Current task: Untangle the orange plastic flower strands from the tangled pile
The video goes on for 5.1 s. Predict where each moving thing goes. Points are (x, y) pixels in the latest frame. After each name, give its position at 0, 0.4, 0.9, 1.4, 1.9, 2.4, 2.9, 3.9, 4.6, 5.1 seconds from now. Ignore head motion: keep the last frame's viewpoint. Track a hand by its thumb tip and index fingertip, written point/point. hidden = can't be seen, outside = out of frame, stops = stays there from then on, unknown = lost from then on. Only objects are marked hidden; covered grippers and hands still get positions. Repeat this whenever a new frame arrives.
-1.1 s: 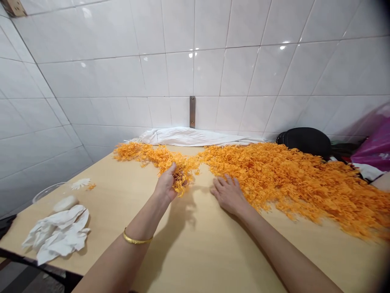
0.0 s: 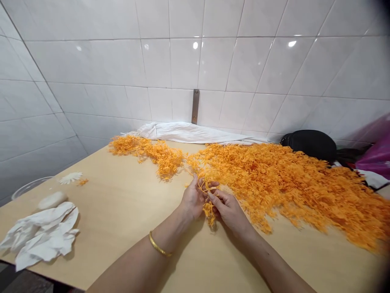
orange plastic flower strand: (207, 191) (198, 197) (193, 190) (193, 189) (192, 183) (205, 189) (212, 190) (202, 189) (198, 187) (198, 189)
left hand: (198, 176)/(208, 183) (185, 176)/(187, 187) (176, 173)/(184, 184) (175, 169)/(184, 178) (175, 170)/(183, 181) (207, 183)/(202, 181) (210, 182)/(209, 184) (189, 176)/(192, 185) (187, 175)/(190, 183) (186, 174)/(189, 182)
right hand: (209, 195)/(212, 207) (205, 210)/(214, 223) (218, 196)/(216, 196) (199, 222)/(209, 232) (209, 200)/(209, 197) (210, 202)/(214, 202) (219, 191)/(222, 202) (212, 198)/(212, 205) (207, 206)/(212, 210) (205, 214)/(219, 226)

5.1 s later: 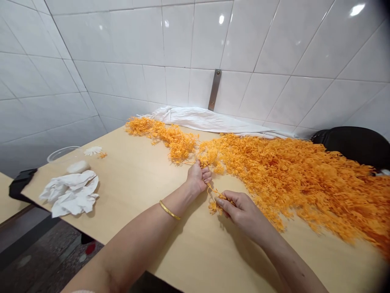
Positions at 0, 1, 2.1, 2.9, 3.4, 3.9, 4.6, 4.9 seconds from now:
orange plastic flower strand: (209, 175) (221, 178) (226, 178) (224, 174) (216, 172) (211, 171) (208, 173) (199, 162)
left hand: (198, 159)/(201, 167) (215, 167)/(227, 173) unknown
right hand: (214, 199)/(229, 214) (230, 180)/(227, 187) (236, 176)/(234, 187) (238, 180)/(244, 193) (230, 183)/(234, 195) (217, 193)/(215, 190) (216, 197)/(212, 201) (233, 190)/(232, 198)

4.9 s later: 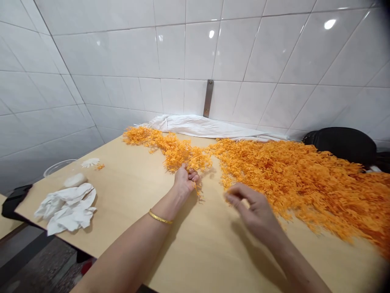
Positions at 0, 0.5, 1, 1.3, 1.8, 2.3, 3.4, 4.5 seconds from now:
orange plastic flower strand: (196, 169) (211, 181) (221, 189) (223, 190) (218, 185) (223, 192) (209, 180) (220, 184)
left hand: (188, 164)/(188, 169) (210, 181)/(208, 175) (229, 193)/(228, 190) (225, 189)/(220, 189) (220, 177)/(222, 184) (227, 177)/(230, 187) (208, 170)/(213, 176) (217, 182)/(217, 186)
right hand: (230, 196)/(229, 204) (247, 186)/(248, 195) (233, 182)/(229, 183) (234, 184)/(235, 187) (226, 191)/(223, 194) (230, 201)/(227, 208) (227, 172)/(220, 184) (226, 175)/(219, 174)

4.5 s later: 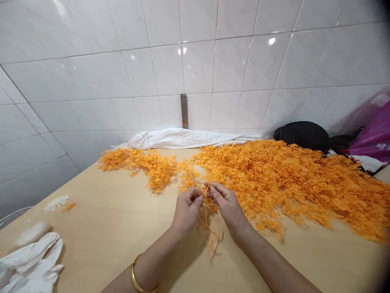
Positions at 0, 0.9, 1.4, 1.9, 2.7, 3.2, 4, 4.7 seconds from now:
orange plastic flower strand: (206, 198) (198, 202) (197, 199) (197, 198) (196, 195) (192, 198) (195, 194) (205, 197)
left hand: (204, 196)/(204, 200) (202, 189)/(197, 200) (200, 188)/(195, 197) unknown
right hand: (210, 187)/(204, 186) (205, 205)/(204, 210) (201, 200)/(203, 211) (209, 202)/(211, 215) (199, 205)/(198, 204) (196, 210)/(200, 221) (218, 191)/(215, 191) (213, 187)/(218, 196)

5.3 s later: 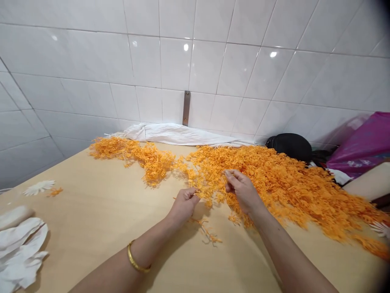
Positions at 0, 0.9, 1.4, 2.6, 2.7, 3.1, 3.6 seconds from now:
orange plastic flower strand: (205, 194) (204, 203) (210, 205) (207, 205) stops
left hand: (206, 198)/(196, 204) (206, 207)/(201, 210) (211, 211)/(208, 216) (210, 205)/(206, 211) (209, 203)/(205, 209) (208, 206)/(207, 213) (211, 201)/(212, 207)
right hand: (226, 173)/(224, 177) (246, 165)/(246, 174) (209, 189)/(216, 197) (214, 190)/(216, 199) (212, 188)/(214, 195) (260, 176)/(261, 173) (211, 197)/(214, 208)

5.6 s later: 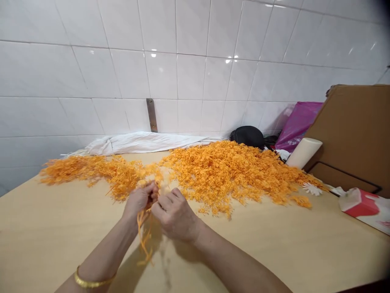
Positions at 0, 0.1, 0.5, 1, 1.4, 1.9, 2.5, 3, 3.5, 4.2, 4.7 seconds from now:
orange plastic flower strand: (148, 208) (143, 207) (120, 203) (160, 216) (170, 205) (166, 209) (162, 215) (162, 216) (166, 201) (171, 211) (172, 212)
right hand: (154, 217)/(153, 219) (153, 228)/(151, 230) (187, 222)/(180, 209) (186, 194)/(185, 186) (179, 193)/(182, 181) (185, 184)/(187, 181) (166, 205)/(169, 211) (199, 170)/(200, 176) (163, 201)/(171, 204) (205, 172)/(211, 178) (186, 175)/(188, 180)

